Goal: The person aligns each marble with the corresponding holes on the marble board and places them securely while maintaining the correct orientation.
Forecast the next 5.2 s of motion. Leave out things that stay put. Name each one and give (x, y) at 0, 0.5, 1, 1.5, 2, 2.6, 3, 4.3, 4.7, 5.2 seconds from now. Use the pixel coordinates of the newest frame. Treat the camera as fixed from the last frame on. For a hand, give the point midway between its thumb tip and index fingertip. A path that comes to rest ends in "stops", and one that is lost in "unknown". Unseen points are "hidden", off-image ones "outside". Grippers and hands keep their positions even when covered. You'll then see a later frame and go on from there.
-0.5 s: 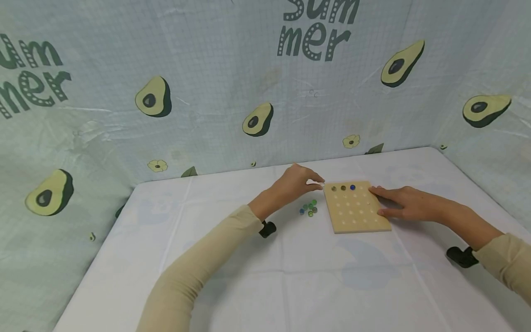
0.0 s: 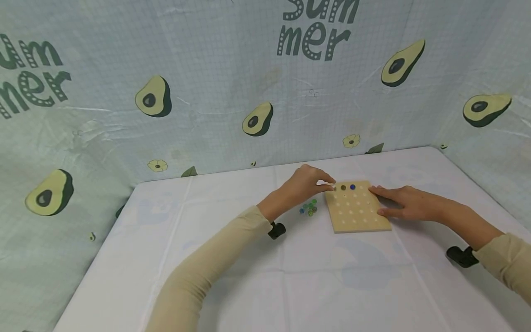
clear glass marble: (334, 185) (346, 186) (349, 185) (354, 185) (358, 183) (361, 183) stops
left hand: (331, 187) (342, 187) (345, 185) (349, 186) (354, 184) (356, 183) (357, 182) (357, 186) (359, 186) (354, 183)

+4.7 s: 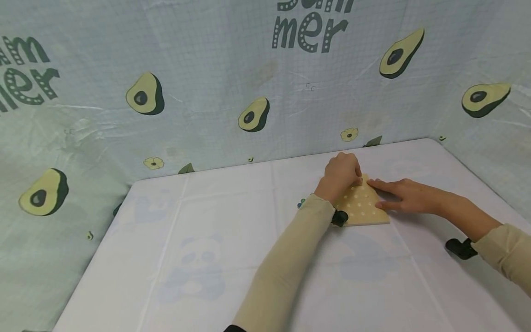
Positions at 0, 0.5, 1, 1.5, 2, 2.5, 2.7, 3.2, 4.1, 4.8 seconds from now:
left hand: (357, 180) (352, 178) (321, 169) (295, 189) (289, 203) (294, 206) stops

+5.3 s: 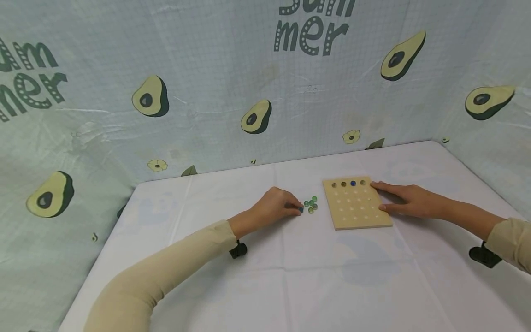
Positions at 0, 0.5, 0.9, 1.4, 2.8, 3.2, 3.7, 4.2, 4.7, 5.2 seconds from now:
blue glass marble: (301, 209) (300, 201) (302, 199) (309, 196) (328, 188) (332, 189) (334, 189) stops
left hand: (298, 211) (296, 203) (299, 200) (306, 196) (325, 189) (329, 190) (332, 190) (333, 190) (335, 192) (328, 192)

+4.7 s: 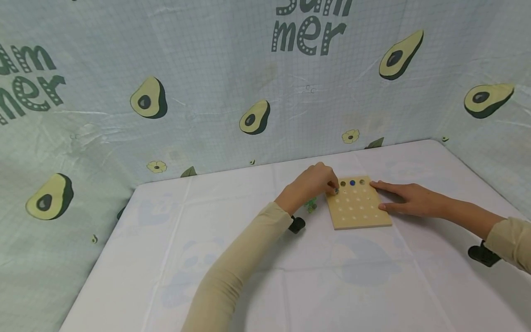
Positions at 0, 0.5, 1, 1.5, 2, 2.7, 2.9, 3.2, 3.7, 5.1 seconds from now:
teal-green glass marble: (305, 204) (305, 204) (305, 204) (306, 203) (305, 201) (310, 195) (312, 194) (314, 192) (317, 190) (334, 189)
left hand: (334, 192) (327, 192) (299, 199) (302, 204) (301, 202) (305, 196) (308, 195) (311, 194) (312, 192) (330, 192)

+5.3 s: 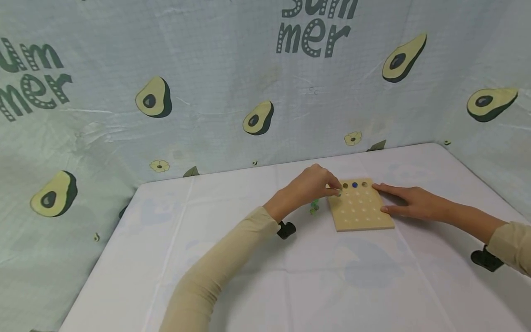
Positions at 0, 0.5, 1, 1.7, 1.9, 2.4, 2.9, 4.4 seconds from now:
left hand: (337, 193) (345, 192) (346, 191) (344, 190) (345, 191) (344, 190) (320, 190) (314, 201)

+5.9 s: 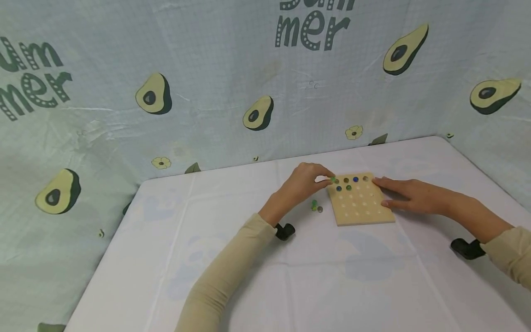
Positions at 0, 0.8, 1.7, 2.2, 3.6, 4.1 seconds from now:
green glass marble: (334, 180) (339, 180) (347, 180) (352, 180) (356, 181) (358, 183)
left hand: (330, 180) (335, 181) (344, 183) (349, 182) (352, 183) (355, 183)

